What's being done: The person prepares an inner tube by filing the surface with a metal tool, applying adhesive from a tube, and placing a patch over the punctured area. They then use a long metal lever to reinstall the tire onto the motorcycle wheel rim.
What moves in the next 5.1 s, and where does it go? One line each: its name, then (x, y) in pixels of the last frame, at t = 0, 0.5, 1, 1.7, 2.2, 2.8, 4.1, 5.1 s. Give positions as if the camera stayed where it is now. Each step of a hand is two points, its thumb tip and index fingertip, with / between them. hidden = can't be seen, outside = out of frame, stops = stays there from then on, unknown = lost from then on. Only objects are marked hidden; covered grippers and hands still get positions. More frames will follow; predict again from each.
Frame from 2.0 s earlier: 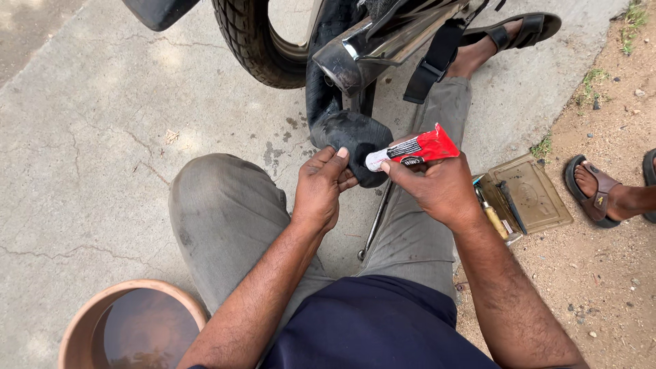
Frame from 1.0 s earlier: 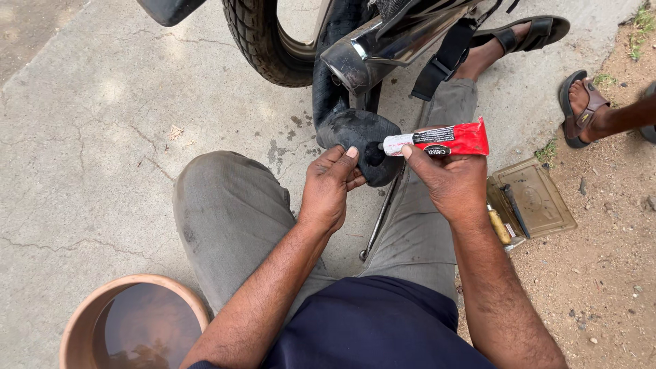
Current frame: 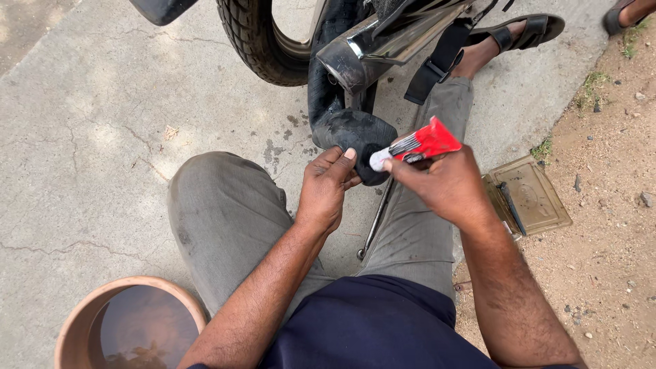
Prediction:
red and white adhesive tube: (415, 147) (412, 152) (412, 149) (456, 143) (501, 175) hidden hidden hidden
black rubber inner tube: (353, 138) (351, 140) (351, 140) (358, 145) (362, 140) (370, 147) (363, 138) (360, 142)
olive toolbox with hinged lid: (516, 203) (516, 203) (516, 203) (516, 203) (516, 203) (516, 203) (488, 216) (500, 229)
left hand: (350, 149)/(359, 157) (350, 150)/(358, 160) (348, 152)/(359, 158) (345, 153)/(355, 159) (338, 152)/(352, 154) (332, 144)/(350, 151) (365, 178)/(359, 157) (372, 183)/(347, 154)
right hand: (386, 164)/(396, 150) (388, 172)/(398, 156) (387, 169)/(395, 157) (441, 154)/(436, 153) (492, 191)/(497, 184) (451, 201)/(455, 196) (480, 226)/(483, 231) (396, 190)/(387, 181)

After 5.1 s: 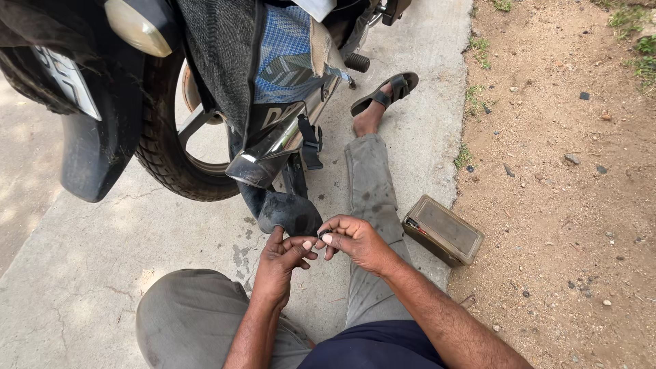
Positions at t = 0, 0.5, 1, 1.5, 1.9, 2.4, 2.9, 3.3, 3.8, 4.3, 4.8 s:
right hand: (326, 237)/(319, 233) (325, 228)/(321, 231) (327, 227)/(318, 230) (325, 229)/(318, 230) (324, 229)/(317, 230) (320, 232)/(319, 232) (316, 227)/(312, 228) (316, 225)/(310, 226) (317, 229)/(311, 227) stops

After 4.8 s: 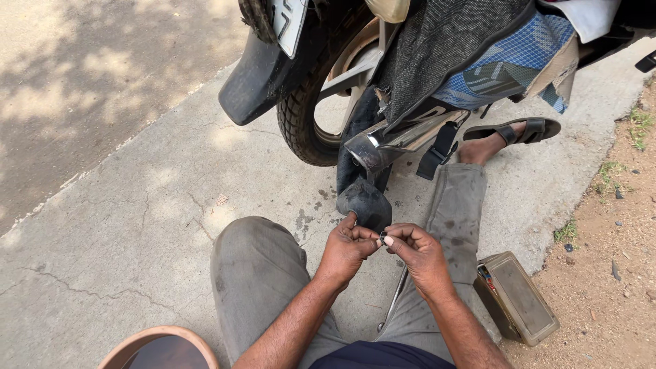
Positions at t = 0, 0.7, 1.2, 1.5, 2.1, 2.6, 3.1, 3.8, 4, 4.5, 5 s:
black rubber inner tube: (363, 201) (359, 202) (350, 194) (350, 196) (361, 196) (362, 197) (365, 194) (355, 195) (355, 194) (358, 193) (363, 196)
small round rubber patch: (382, 238) (380, 237) (366, 223) (373, 229) (380, 235) (391, 232) (394, 227) (385, 232) (383, 232) stops
left hand: (378, 243)/(348, 214) (372, 242)/(351, 213) (354, 228)/(327, 203) (362, 234)/(339, 203) (370, 237)/(351, 203) (371, 231)/(350, 209) (373, 229)/(346, 203) (373, 232)/(342, 204) (373, 231)/(341, 204) (374, 231)/(343, 201) (376, 235)/(349, 201)
right hand: (389, 240)/(388, 235) (401, 228)/(397, 228) (405, 255)/(405, 248) (403, 239)/(397, 228) (391, 235)/(385, 232) (401, 235)/(398, 227) (401, 230)/(401, 221) (395, 232)/(391, 224) (395, 231)/(391, 226) (388, 232)/(382, 232) (388, 233)/(386, 235)

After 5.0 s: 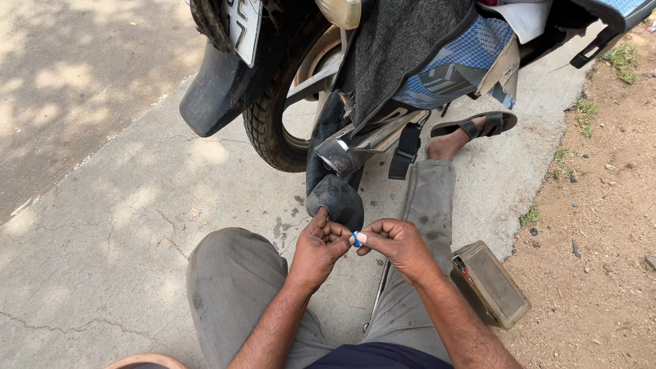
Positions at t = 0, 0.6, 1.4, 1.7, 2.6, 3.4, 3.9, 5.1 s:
black rubber inner tube: (335, 200) (335, 199) (329, 199) (331, 199) (336, 200) (334, 213) (322, 215) (308, 208)
small round rubber patch: (356, 239) (358, 237) (355, 236) (358, 235) (382, 219) (362, 214) (356, 186) (336, 172)
blue patch backing film: (356, 239) (358, 237) (356, 236) (354, 235) (386, 222) (369, 217) (365, 185) (346, 170)
left hand: (350, 238)/(322, 207) (350, 237)/(321, 208) (346, 233)/(316, 210) (346, 234)/(319, 208) (368, 247)/(327, 209) (311, 209)/(325, 215) (290, 217)/(312, 223) (275, 213)/(299, 225)
right hand: (362, 236)/(360, 238) (368, 238)/(363, 229) (362, 233)/(361, 230) (367, 233)/(365, 228) (391, 219)/(389, 214) (374, 217)/(369, 209) (361, 192)/(364, 189) (341, 176)/(345, 170)

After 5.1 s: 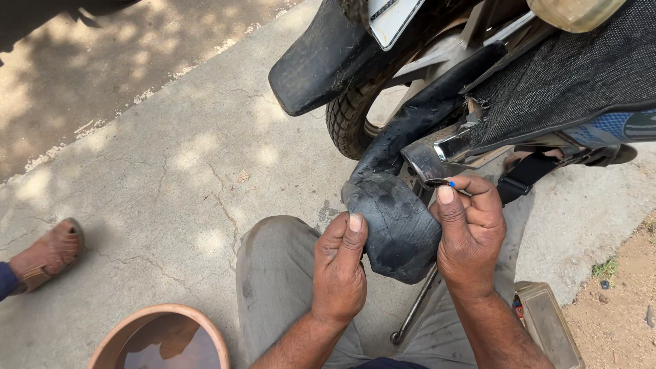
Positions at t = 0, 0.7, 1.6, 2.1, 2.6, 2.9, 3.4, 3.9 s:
black rubber inner tube: (393, 220) (393, 221) (397, 225) (407, 231) stops
small round rubber patch: (437, 182) (427, 180) (438, 191) (427, 256) (414, 255) stops
blue patch backing film: (451, 184) (441, 183) (448, 194) (438, 255) (424, 252) (421, 252) hidden hidden
left hand: (353, 218)/(377, 238) (365, 216)/(383, 214) (369, 219)/(389, 220) (381, 223)/(395, 238) (385, 229)/(402, 236) (388, 229)/(399, 246) stops
right hand: (444, 191)/(448, 183) (434, 188)/(438, 185) (443, 199)/(447, 195) (438, 263)/(441, 255) (422, 261)/(424, 255) (419, 260)/(421, 256) (413, 268)/(419, 263) (417, 262)/(423, 258)

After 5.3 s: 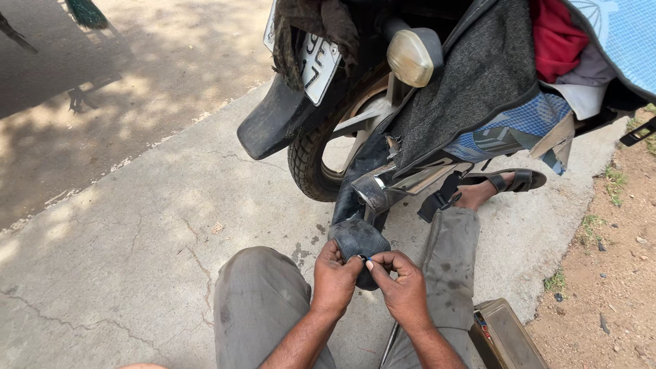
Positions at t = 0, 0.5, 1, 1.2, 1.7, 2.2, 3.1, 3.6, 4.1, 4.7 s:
black rubber inner tube: (359, 243) (359, 242) (354, 240) (351, 241) (359, 249) (357, 253) (354, 257) (359, 260) (363, 254) (366, 255)
blue patch backing film: (367, 259) (374, 260) (381, 262) (395, 288) hidden hidden hidden hidden hidden hidden
left hand: (358, 257)/(356, 242) (345, 240)/(352, 254) (352, 240)/(352, 235) (357, 249)/(344, 231) (363, 249)/(356, 236) (355, 251)/(355, 246) (355, 268)/(353, 268) (354, 267)/(346, 277) (354, 252)/(356, 263) (359, 257)/(360, 262)
right hand: (370, 264)/(371, 263) (373, 262)/(373, 260) (385, 264)/(384, 260) (394, 292)/(395, 288) (393, 269)/(395, 254) (364, 259)/(363, 256) (368, 264)/(359, 273) (358, 271)/(357, 270) (362, 256)/(364, 256) (367, 258)/(363, 245)

